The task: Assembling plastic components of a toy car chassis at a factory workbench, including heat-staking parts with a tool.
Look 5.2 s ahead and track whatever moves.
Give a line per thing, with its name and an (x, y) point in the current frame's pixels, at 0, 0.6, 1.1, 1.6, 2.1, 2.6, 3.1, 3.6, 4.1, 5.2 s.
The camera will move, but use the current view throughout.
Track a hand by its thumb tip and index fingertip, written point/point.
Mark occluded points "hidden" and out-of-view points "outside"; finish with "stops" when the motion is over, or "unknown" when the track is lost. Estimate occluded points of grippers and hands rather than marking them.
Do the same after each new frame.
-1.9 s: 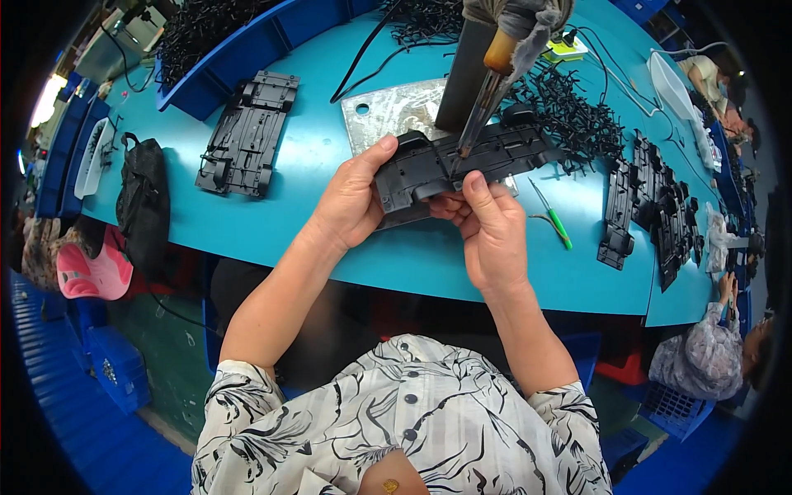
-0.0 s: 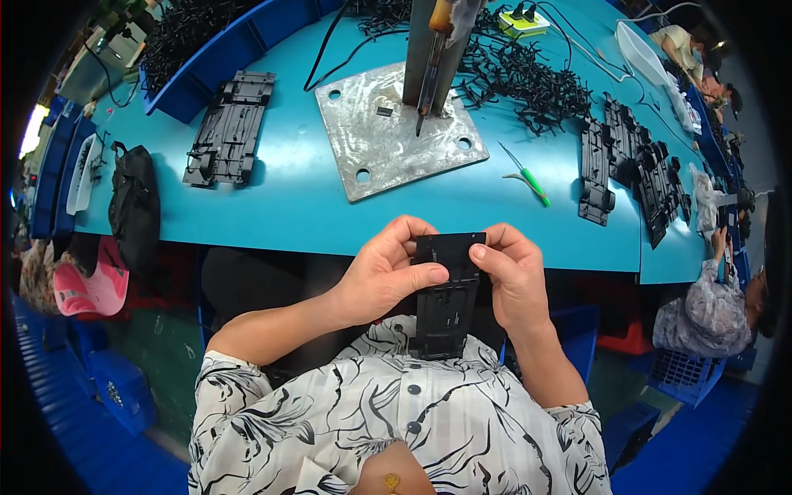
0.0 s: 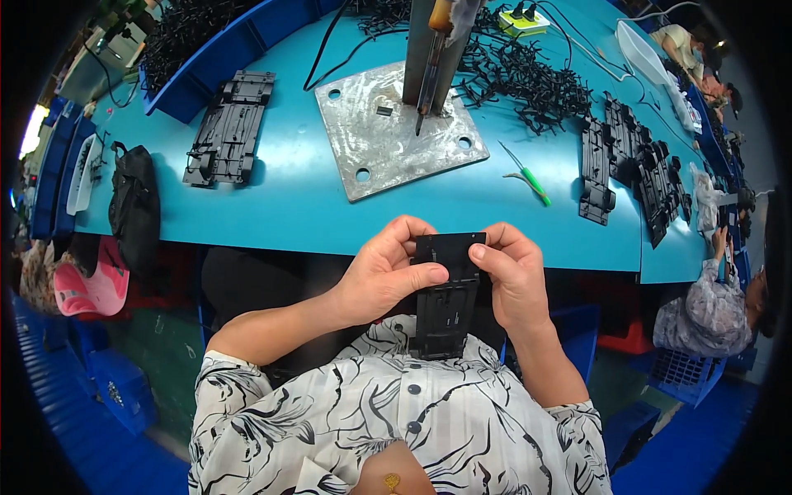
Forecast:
black toy car chassis: (445, 295) (446, 299) (443, 286) (477, 243) (472, 265) (446, 253) (434, 235) (427, 225) stops
left hand: (442, 272)/(440, 242) (429, 258)/(430, 252) (433, 249)/(431, 246) (465, 224)/(465, 218) (449, 216)/(458, 200) (425, 189)/(433, 183) (410, 159)/(416, 158) (404, 141)/(411, 145) stops
right hand: (477, 248)/(478, 248) (473, 256)/(480, 254) (470, 253)/(486, 240) (454, 262)/(488, 217) (509, 225)/(484, 212) (490, 204)/(476, 191) (483, 180)/(466, 171) (480, 163)/(463, 156) stops

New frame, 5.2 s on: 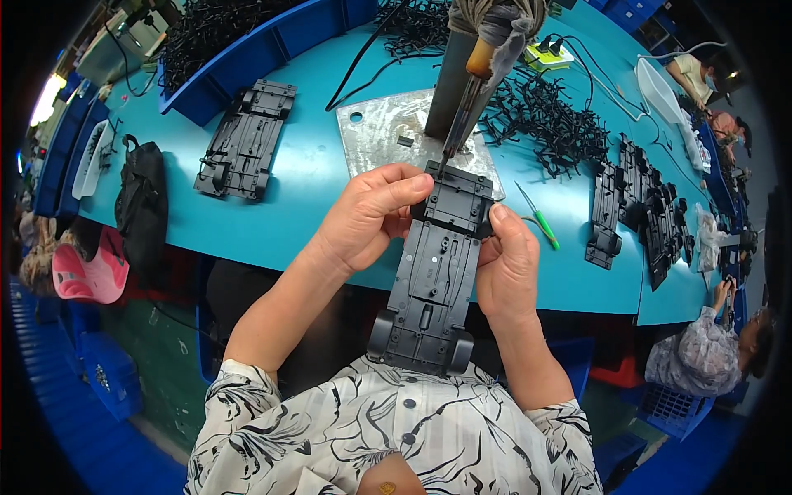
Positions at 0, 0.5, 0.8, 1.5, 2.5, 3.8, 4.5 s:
black toy car chassis: (437, 266) (434, 265) (417, 262) (408, 259) (406, 259) (405, 261) (420, 285)
left hand: (424, 175)/(429, 181) (421, 174)/(426, 182) (399, 174)/(403, 179) (385, 171)/(391, 175) (383, 168)/(394, 172) (384, 174)/(392, 177) (416, 217)/(417, 220)
right hand: (500, 205)/(478, 200) (496, 207)/(472, 202) (475, 201)/(457, 200) (469, 196)/(447, 198) (469, 190)/(450, 197) (467, 195)/(450, 201) (470, 229)/(458, 225)

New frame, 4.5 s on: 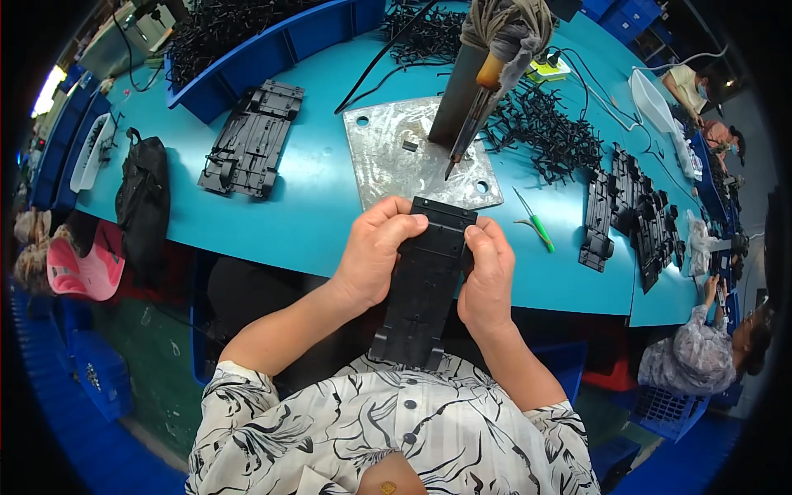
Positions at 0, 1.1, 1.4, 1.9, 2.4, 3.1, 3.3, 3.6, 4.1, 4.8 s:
black toy car chassis: (423, 283) (444, 309) (447, 305) (250, 189) (259, 136) (248, 158) (204, 193) (114, 309) (184, 317) (209, 295)
stack of black toy car chassis: (252, 140) (252, 140) (252, 140) (252, 140) (252, 140) (225, 225) (201, 262) (136, 351) (200, 324) (210, 308)
left hand: (421, 219)/(422, 221) (464, 242)/(468, 247) (459, 305)/(461, 281) (275, 141)/(282, 146) (269, 106)/(248, 110) (207, 198)/(233, 155) (170, 250)/(189, 217) (132, 321)/(129, 296) (209, 297)/(213, 297) (238, 267)/(230, 269)
right hand: (471, 230)/(460, 227) (512, 241)/(496, 242) (512, 257)/(495, 251) (505, 248)/(492, 249) (333, 175)/(334, 171) (281, 200)/(260, 165) (243, 206)/(233, 174) (157, 304)/(142, 225) (223, 241)/(207, 198) unknown

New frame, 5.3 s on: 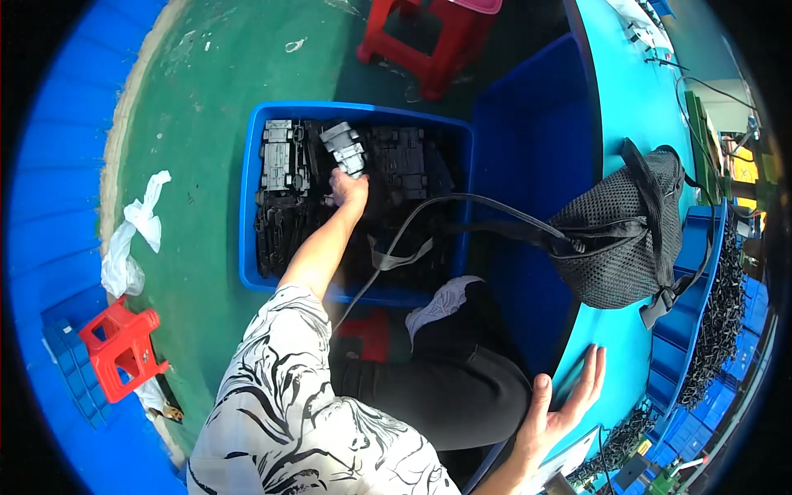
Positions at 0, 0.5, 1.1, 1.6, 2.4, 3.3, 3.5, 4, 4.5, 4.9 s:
black toy car chassis: (349, 158) (357, 155) (358, 145) (368, 182) (348, 165) hidden hidden hidden hidden hidden
left hand: (363, 175)/(337, 169) (360, 170)/(355, 171) (369, 154)/(362, 153) (371, 178)/(363, 180) (361, 227)/(354, 200) (341, 175)/(345, 176) (338, 109)/(342, 107) outside outside outside
right hand: (543, 372)/(594, 350) (543, 373)/(595, 352) (542, 375)/(596, 352) (549, 372)/(599, 346) (548, 369)/(595, 346) (456, 469)/(486, 468) outside outside outside outside

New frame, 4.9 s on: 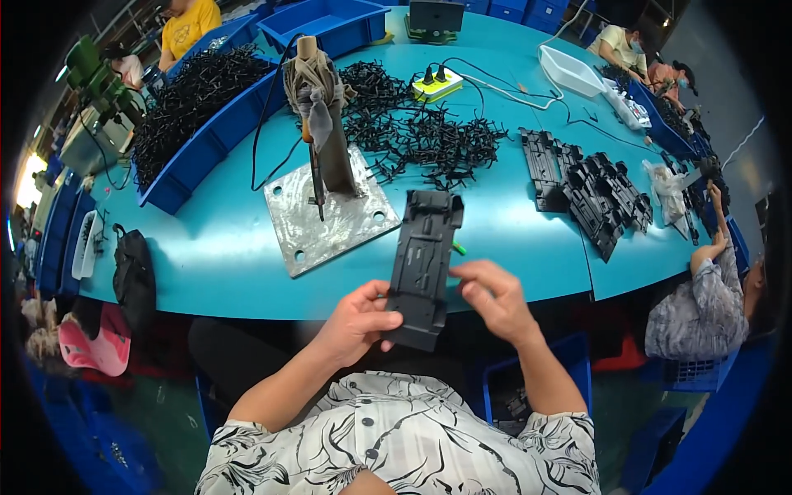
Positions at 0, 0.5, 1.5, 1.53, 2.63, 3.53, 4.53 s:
black toy car chassis: (422, 269) (408, 278) (411, 284) (411, 284) (416, 278) (418, 269) (448, 257)
small black plastic axle piece: hidden (452, 155) (504, 188) (502, 196) (496, 248) (414, 301) hidden
left hand: (400, 315)/(400, 292) (386, 320)/(386, 300) (388, 318)/(391, 306) (387, 316)/(391, 306) (396, 301)/(399, 293) (402, 298)/(404, 290) (437, 287)/(433, 287)
right hand: (466, 283)/(457, 271) (452, 159)/(457, 140) (517, 181)/(511, 182) (515, 189)/(508, 189) (497, 250)/(502, 234) (432, 312)/(426, 300) (446, 308)/(443, 298)

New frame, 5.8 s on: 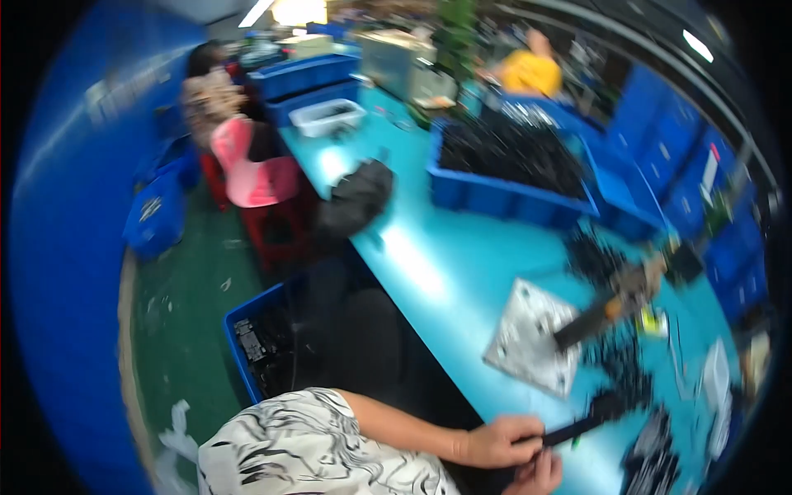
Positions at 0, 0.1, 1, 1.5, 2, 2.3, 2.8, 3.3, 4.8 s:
black toy car chassis: (567, 432) (557, 413) (555, 408) (574, 432) (573, 429) (559, 427) (540, 408) (546, 394) (546, 397)
left hand: (536, 442)/(536, 437) (527, 432)/(525, 427) (522, 430)/(523, 424) (537, 446)/(548, 435) (538, 436)/(551, 423) (529, 415)/(544, 402) (513, 393)/(514, 397) (516, 373)/(516, 382) (518, 371)/(519, 380)
right hand: (548, 447)/(541, 451) (538, 438)/(532, 443) (538, 443)/(536, 448) (538, 453)/(549, 442) (566, 437)/(553, 431) (561, 441)/(547, 431) (541, 423)/(531, 408) (546, 408)/(539, 389) (532, 405)/(531, 397)

